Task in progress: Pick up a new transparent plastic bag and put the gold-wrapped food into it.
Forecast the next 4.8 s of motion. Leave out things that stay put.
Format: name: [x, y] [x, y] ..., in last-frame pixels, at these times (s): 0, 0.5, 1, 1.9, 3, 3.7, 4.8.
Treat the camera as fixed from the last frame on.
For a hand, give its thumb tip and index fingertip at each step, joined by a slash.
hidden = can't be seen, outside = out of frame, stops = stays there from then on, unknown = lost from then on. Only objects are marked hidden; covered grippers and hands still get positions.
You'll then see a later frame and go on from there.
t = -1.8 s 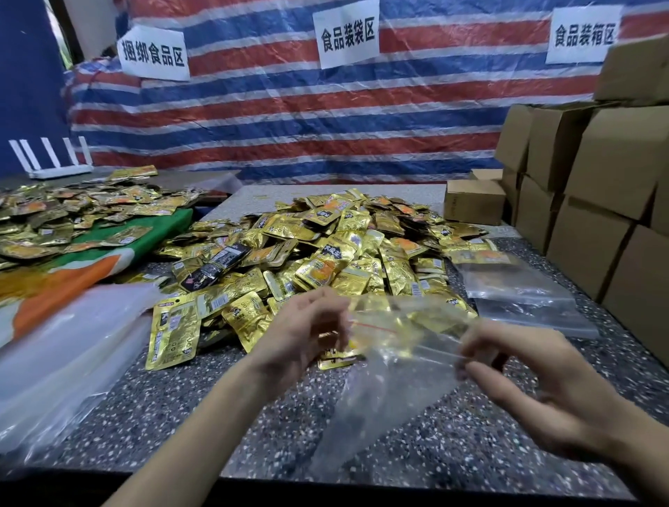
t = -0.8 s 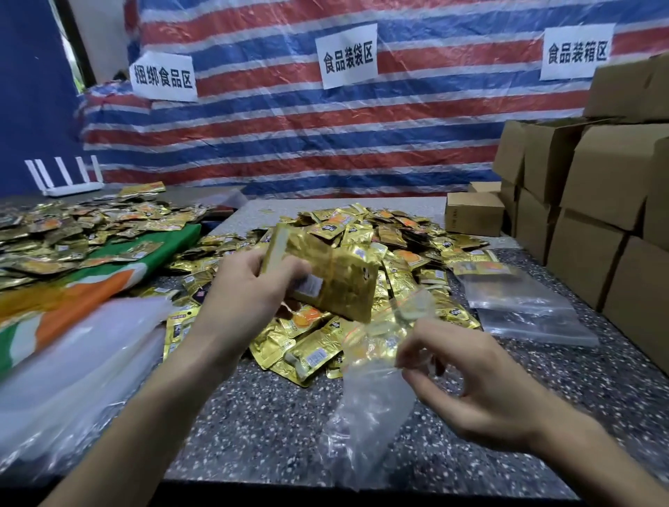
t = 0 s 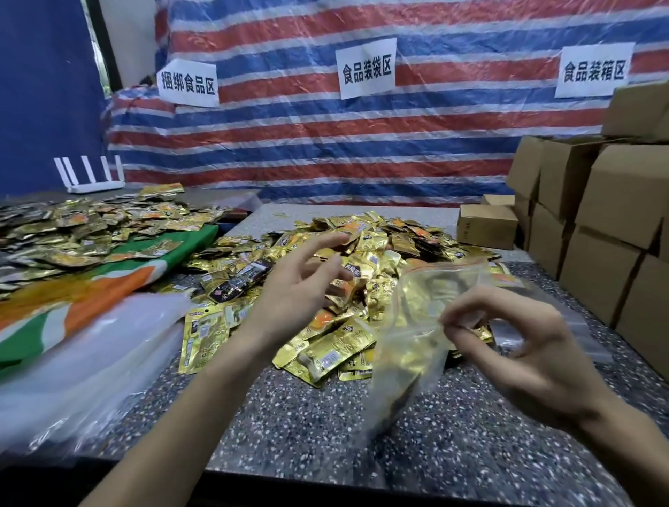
transparent zip bag: [413, 345] [410, 347] [385, 337] [377, 338] [391, 349] [383, 347] [376, 322]
gold food packet: [397, 395] [413, 385] [385, 393] [390, 389] [382, 399] [380, 399] [361, 366]
gold food packet: [278, 328] [272, 327] [274, 327] [306, 239] [404, 367] [403, 375] [383, 348]
left hand: [340, 255]/[353, 238] [278, 334]/[260, 342] [264, 332]/[259, 336] [303, 228]/[289, 211] [378, 333]/[361, 332] [329, 285]/[335, 286] [350, 281]/[337, 264]
right hand: [451, 333]/[444, 328] [435, 340]/[431, 337] [404, 326]/[398, 322] [392, 334]/[386, 333] [405, 291]/[410, 291] [429, 292]/[428, 288] [377, 290]/[361, 242]

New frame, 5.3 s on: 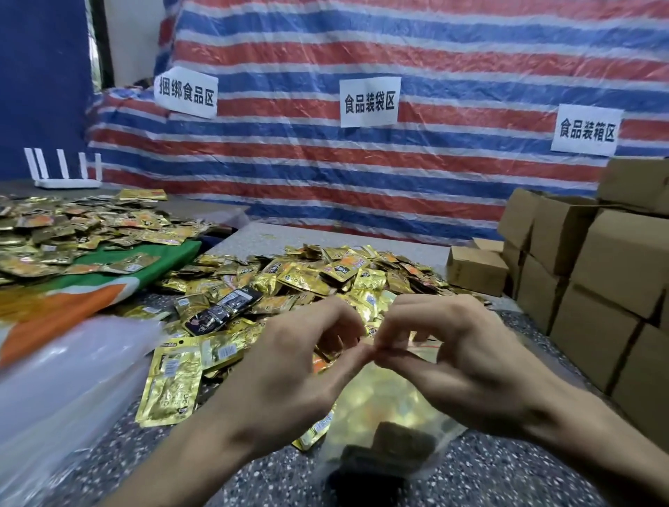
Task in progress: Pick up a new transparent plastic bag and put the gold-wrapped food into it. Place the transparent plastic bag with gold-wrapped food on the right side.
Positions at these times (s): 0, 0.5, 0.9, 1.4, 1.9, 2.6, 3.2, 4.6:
transparent zip bag: [385, 418] [405, 428] [416, 412] [427, 408] [452, 408] [492, 363] [491, 343] [511, 352]
gold food packet: [368, 465] [384, 475] [390, 464] [399, 460] [416, 456] [454, 401] hidden hidden
gold food packet: [403, 444] [419, 449] [429, 445] [438, 445] [458, 447] [488, 375] [502, 334] [501, 341]
left hand: [380, 349]/[369, 347] [369, 350]/[365, 367] [366, 336]/[360, 353] [357, 337]/[363, 348] [380, 332]/[373, 348] [455, 349]/[449, 297] [451, 387]/[447, 348] [49, 330]/[59, 317]
right hand: [371, 354]/[375, 358] [405, 368]/[401, 366] [465, 369]/[460, 371] [519, 384]/[511, 391] [556, 402]/[542, 403] [464, 383]/[451, 384] [507, 378]/[504, 337] [363, 434]/[361, 425]

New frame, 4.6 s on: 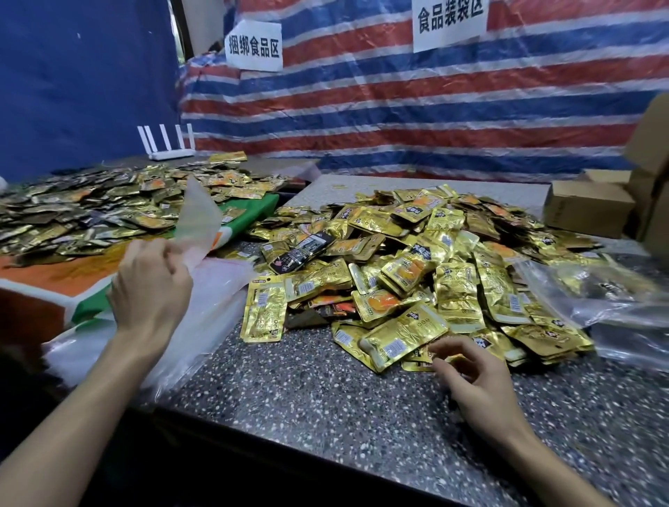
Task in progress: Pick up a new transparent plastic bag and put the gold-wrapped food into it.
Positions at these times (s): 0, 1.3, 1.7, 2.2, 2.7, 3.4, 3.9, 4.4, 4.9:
transparent zip bag: [193, 235] [401, 422] [413, 440] [438, 382] [469, 391] [437, 402] [530, 333] [568, 339] [540, 339]
gold food packet: [402, 335] [402, 335] [402, 335] [402, 335] [408, 326] [449, 301] [528, 349] [570, 386] [551, 387]
gold food packet with orange print: hidden [489, 345] [489, 345] [489, 345] [489, 345] [489, 345] [489, 345] [460, 356] [456, 358]
left hand: [171, 260]/[176, 251] [421, 409]/[421, 413] [461, 452]/[423, 430] [413, 294]/[411, 312] [413, 355]/[382, 326] [456, 332]/[431, 271] [552, 291]/[517, 237] [454, 380]/[444, 339] [456, 367]/[455, 346]
right hand: [430, 361]/[429, 352] [411, 454]/[398, 445] [441, 450]/[429, 412] [531, 421]/[523, 417] [557, 377]/[546, 378] [512, 370]/[503, 370] [583, 320]/[582, 321] [612, 316]/[619, 317] [570, 310]/[567, 309]

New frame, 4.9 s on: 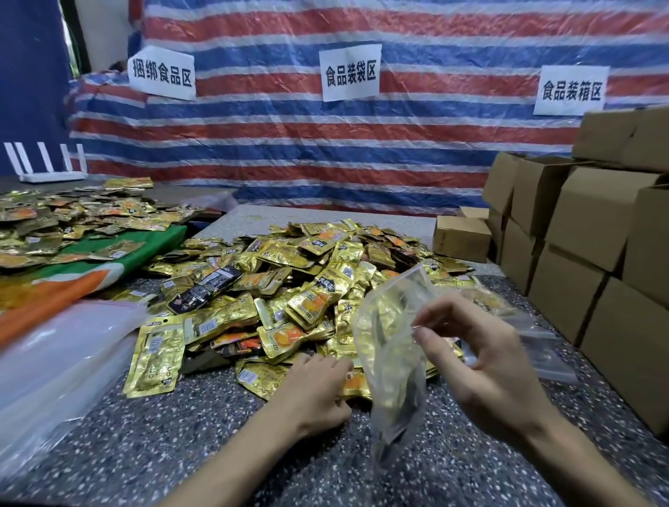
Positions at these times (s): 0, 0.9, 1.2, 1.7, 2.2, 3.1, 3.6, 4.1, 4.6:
transparent zip bag: [395, 361] [341, 368] [357, 351] [344, 316] [344, 306] [344, 298] [353, 315] [364, 301] [365, 307]
gold food packet: [397, 402] [329, 388] [365, 381] [330, 349] [330, 345] [327, 336] [332, 356] [345, 342] [342, 349]
gold food packet with orange print: [353, 383] [328, 256] [343, 260] [353, 335] [351, 328] [349, 319] [362, 338] [375, 322] [375, 329]
left hand: [353, 392]/[353, 372] [351, 293]/[344, 282] [352, 300]/[357, 269] [367, 268]/[365, 269] [338, 293]/[327, 292] [305, 244]/[313, 249] [310, 270]/[316, 265] [309, 256]/[311, 249] [322, 264]/[328, 271]
right hand: [415, 333]/[412, 333] [361, 306]/[358, 299] [352, 291]/[352, 288] [369, 279]/[368, 274] [374, 287]/[386, 282] [383, 273]/[385, 265] [391, 294]/[391, 276] [421, 265]/[422, 243] [403, 285]/[420, 237]

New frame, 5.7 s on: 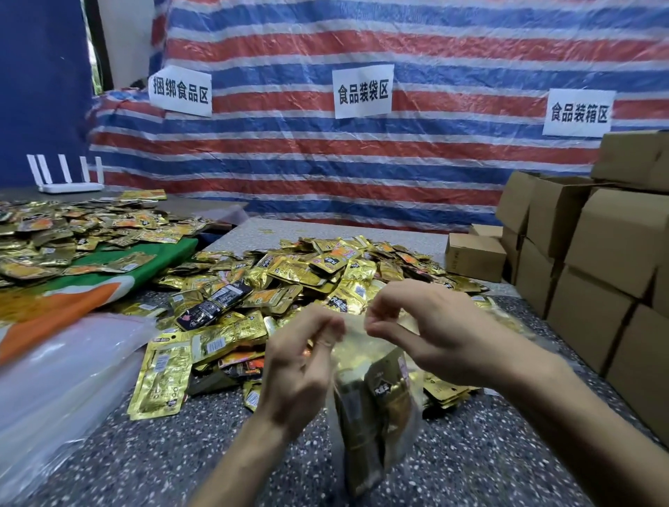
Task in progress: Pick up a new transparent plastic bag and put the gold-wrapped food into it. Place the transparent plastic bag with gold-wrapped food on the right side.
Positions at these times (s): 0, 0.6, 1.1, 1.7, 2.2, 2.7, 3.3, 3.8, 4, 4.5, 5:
transparent zip bag: [374, 402] [362, 380] [368, 387] [464, 369] [478, 327] stops
gold food packet: [358, 431] [324, 415] [328, 426] [442, 389] hidden hidden hidden hidden hidden hidden hidden
gold food packet with orange print: [393, 406] [371, 417] [373, 430] [475, 388] [485, 318] stops
transparent zip bag: hidden hidden hidden hidden hidden hidden hidden [281, 347] [308, 373] [335, 426] [345, 428]
transparent zip bag: hidden hidden hidden hidden hidden hidden hidden [187, 416] [201, 420] stops
left hand: [338, 317]/[349, 335] [307, 299]/[318, 317] [310, 306]/[323, 326] [444, 299]/[449, 289] [391, 339]/[399, 326] [164, 361]/[148, 339] [36, 381]/[21, 383] [273, 400]/[284, 388] [291, 433]/[307, 415] [339, 390]/[342, 425] [342, 411]/[345, 429]
right hand: [365, 324]/[369, 326] [443, 323]/[445, 326] [469, 344]/[470, 350] [456, 322]/[468, 340] [456, 364]/[469, 334] [392, 376]/[392, 365] [387, 432]/[389, 437] [380, 389]/[371, 385] [347, 394]/[344, 380] [353, 402]/[348, 401] [357, 404]/[365, 397]

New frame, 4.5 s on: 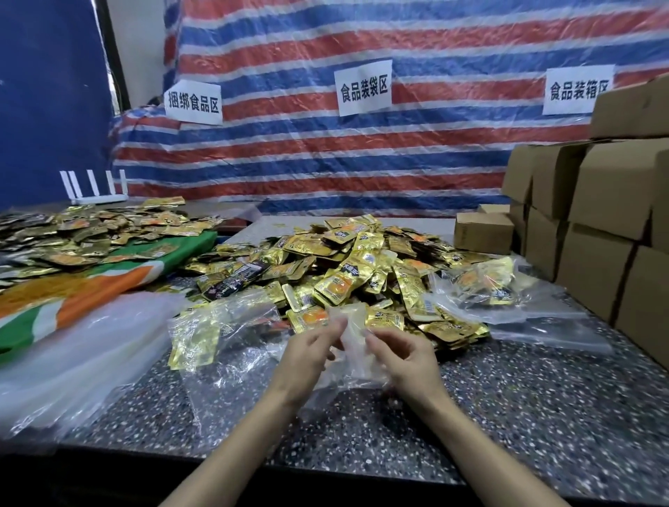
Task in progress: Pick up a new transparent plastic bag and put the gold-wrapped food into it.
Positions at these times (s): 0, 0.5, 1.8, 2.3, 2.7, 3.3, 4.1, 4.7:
transparent zip bag: [350, 355] [359, 361] [428, 289] [415, 328] [383, 353] [357, 368] [384, 326] [408, 312]
gold food packet: hidden hidden [387, 348] [384, 332] [345, 298] [367, 249] [396, 296] [402, 342]
left hand: [351, 316]/[356, 354] [357, 349]/[360, 364] [391, 367]/[399, 324] [378, 315]/[381, 311] [313, 275]/[328, 278] [356, 229]/[355, 229] [410, 279]/[389, 246] [344, 275]/[326, 274]
right hand: [366, 339]/[361, 337] [369, 337]/[376, 334] [472, 252]/[457, 247] [448, 286]/[449, 278] [409, 314]/[398, 296] [381, 326]/[373, 321] [434, 292]/[426, 287] [433, 284]/[427, 281]

